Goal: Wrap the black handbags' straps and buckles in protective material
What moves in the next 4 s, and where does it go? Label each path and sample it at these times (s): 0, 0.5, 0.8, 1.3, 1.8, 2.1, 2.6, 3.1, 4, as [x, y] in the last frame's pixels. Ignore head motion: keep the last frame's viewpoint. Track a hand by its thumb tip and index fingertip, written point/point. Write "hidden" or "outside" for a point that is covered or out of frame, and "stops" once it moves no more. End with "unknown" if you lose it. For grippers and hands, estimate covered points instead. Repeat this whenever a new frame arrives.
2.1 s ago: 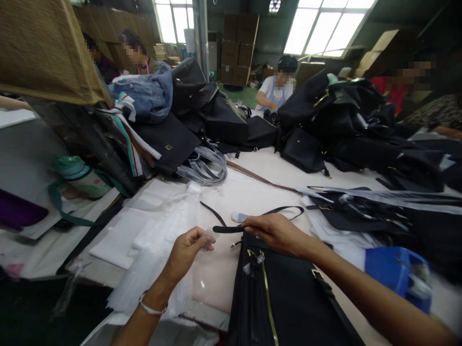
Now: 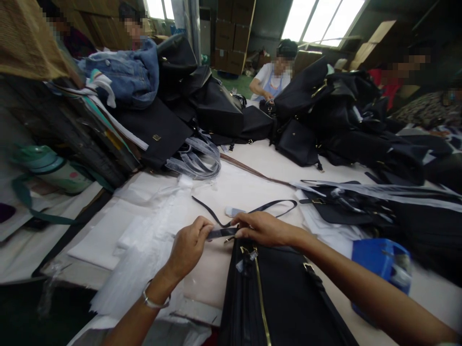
black handbag with gold zipper and straps: [282, 300] [279, 297] [280, 296] [282, 315] [282, 315] [282, 315] [282, 315] [282, 315] [274, 275]
clear plastic strap sleeve: [215, 234] [218, 230] [185, 234] [190, 248] stops
clear plastic strap sleeve: hidden hidden hidden hidden hidden hidden [173, 275] [182, 258] [182, 234]
left hand: [213, 225]/[215, 229] [215, 225]/[217, 228] [219, 235]/[222, 237] [191, 253]/[197, 240] [162, 269]/[170, 259] [161, 272]/[170, 259] [164, 278]/[170, 261] [189, 262]/[191, 242] [184, 230]/[187, 235]
right hand: [236, 237]/[230, 225] [235, 234]/[225, 222] [226, 233]/[216, 224] [216, 208]/[216, 201] [166, 319]/[166, 281] [174, 291]/[170, 286] [179, 281]/[185, 275] [189, 257]/[192, 261] [214, 202]/[212, 203]

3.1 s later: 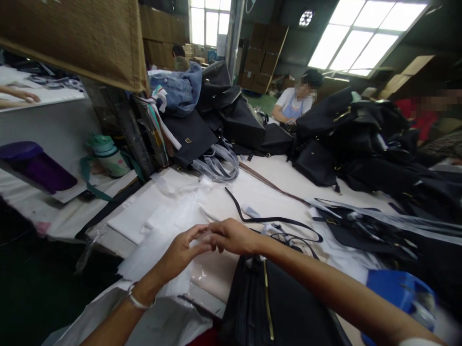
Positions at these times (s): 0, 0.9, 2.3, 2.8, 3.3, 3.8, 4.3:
black handbag with gold zipper and straps: [282, 303] [282, 278] [289, 306] [295, 313] [294, 311] [291, 313] [295, 315]
clear plastic strap sleeve: [204, 240] [204, 222] [229, 222] [238, 223] [235, 218] [230, 217] [222, 188]
left hand: [209, 245]/[211, 230] [207, 219]/[208, 224] [232, 227]/[235, 237] [238, 223]/[238, 229] [238, 218]/[237, 226] [233, 212]/[230, 224] [228, 187]/[225, 195]
right hand: [210, 240]/[211, 246] [235, 200]/[232, 201] [235, 238]/[231, 222] [244, 226]/[244, 222] [240, 226]/[242, 219] [239, 218]/[242, 208] [248, 242]/[245, 242]

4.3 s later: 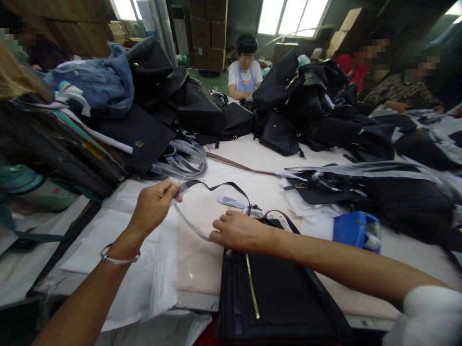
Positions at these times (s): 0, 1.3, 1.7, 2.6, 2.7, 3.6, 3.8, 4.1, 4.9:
black handbag with gold zipper and straps: [278, 284] [284, 291] [284, 289] [301, 302] [303, 307] outside outside outside outside
clear plastic strap sleeve: [191, 227] [191, 227] [191, 227] [212, 329] [210, 331] hidden hidden hidden hidden
clear plastic strap sleeve: [179, 191] [227, 234] [228, 236] [202, 325] [199, 327] outside outside outside outside
left hand: [185, 189]/[186, 197] [228, 226]/[228, 238] [237, 243]/[236, 241] outside outside outside outside outside outside
right hand: [220, 237]/[219, 237] [236, 235]/[235, 227] [239, 237]/[231, 229] [256, 271]/[251, 262] [254, 277]/[249, 267] [285, 340]/[257, 307] [261, 326]/[249, 307] outside outside/[244, 333]

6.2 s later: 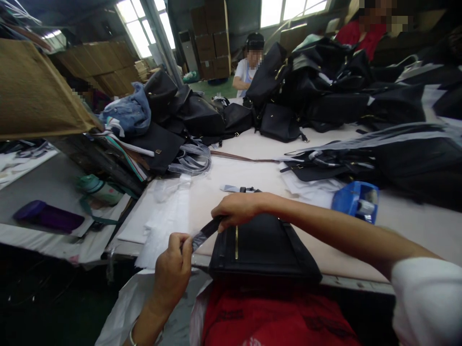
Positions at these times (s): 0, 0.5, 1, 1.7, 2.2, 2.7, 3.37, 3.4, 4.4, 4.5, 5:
clear plastic strap sleeve: [197, 241] [203, 233] [210, 225] [216, 223] [219, 217] [228, 207] [235, 199] [235, 201] [237, 199] [238, 200] [244, 201]
left hand: [191, 240]/[190, 240] [198, 233]/[197, 234] [204, 223]/[203, 226] [212, 218]/[211, 222] [216, 212]/[214, 217] [224, 201]/[223, 206] [233, 195]/[231, 200] [234, 195]/[231, 200] [233, 194]/[231, 198] [234, 194]/[232, 197] [240, 198]/[238, 197]
right hand: [220, 233]/[220, 225] [223, 229]/[221, 221] [225, 218]/[224, 219] [223, 215]/[221, 216] [232, 208]/[227, 209] [238, 195]/[235, 195] [242, 197]/[243, 198] [241, 197]/[242, 199] [248, 195]/[249, 195] [247, 196]/[247, 198] [252, 195]/[250, 197]

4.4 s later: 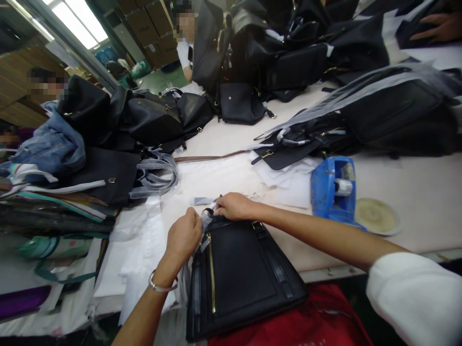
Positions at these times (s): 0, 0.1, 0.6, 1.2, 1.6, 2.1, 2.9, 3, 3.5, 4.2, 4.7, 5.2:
black handbag with gold zipper and straps: [240, 274] [241, 274] [241, 274] [243, 271] [243, 272] [241, 273] [243, 274] [243, 274] [241, 274] [239, 269] [220, 311] [229, 281]
clear plastic strap sleeve: hidden hidden hidden hidden hidden hidden hidden hidden hidden [165, 256] [172, 278] [210, 183]
clear plastic strap sleeve: [205, 220] [207, 220] [215, 218] [216, 215] [218, 215] [216, 214] [221, 208] [222, 208] [206, 239] [153, 265] [132, 310] [191, 229]
left hand: [198, 217]/[197, 221] [200, 216]/[199, 220] [208, 217]/[207, 216] [210, 214]/[209, 214] [211, 216]/[209, 218] [209, 217]/[206, 218] [213, 216]/[212, 214] [214, 215]/[213, 213] [217, 212]/[216, 218] [153, 277]/[166, 267] [157, 202]/[162, 206] [180, 218]/[183, 217]
right hand: [216, 210]/[220, 208] [215, 214]/[217, 213] [222, 209]/[222, 209] [214, 205]/[211, 206] [214, 207]/[212, 210] [215, 208]/[209, 211] [226, 212]/[228, 216] [228, 213]/[227, 215] [220, 217]/[216, 214] [222, 207]/[218, 207] [161, 322]/[164, 274] unknown

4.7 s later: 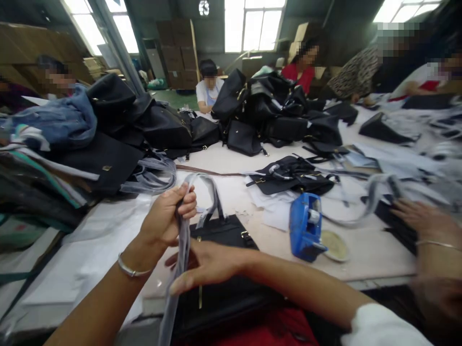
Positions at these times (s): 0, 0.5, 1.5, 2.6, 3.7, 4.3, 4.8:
black handbag with gold zipper and straps: [227, 279] [225, 271] [222, 263] hidden [224, 277] [212, 286] [209, 288]
clear plastic strap sleeve: [180, 255] [216, 189] stops
clear plastic strap sleeve: [183, 245] [215, 211] [238, 185] stops
small white wrapping sheet: hidden hidden hidden hidden [211, 226] [199, 250] [182, 273]
left hand: [189, 185]/[193, 189] [182, 213]/[183, 214] [188, 238]/[190, 234] unknown

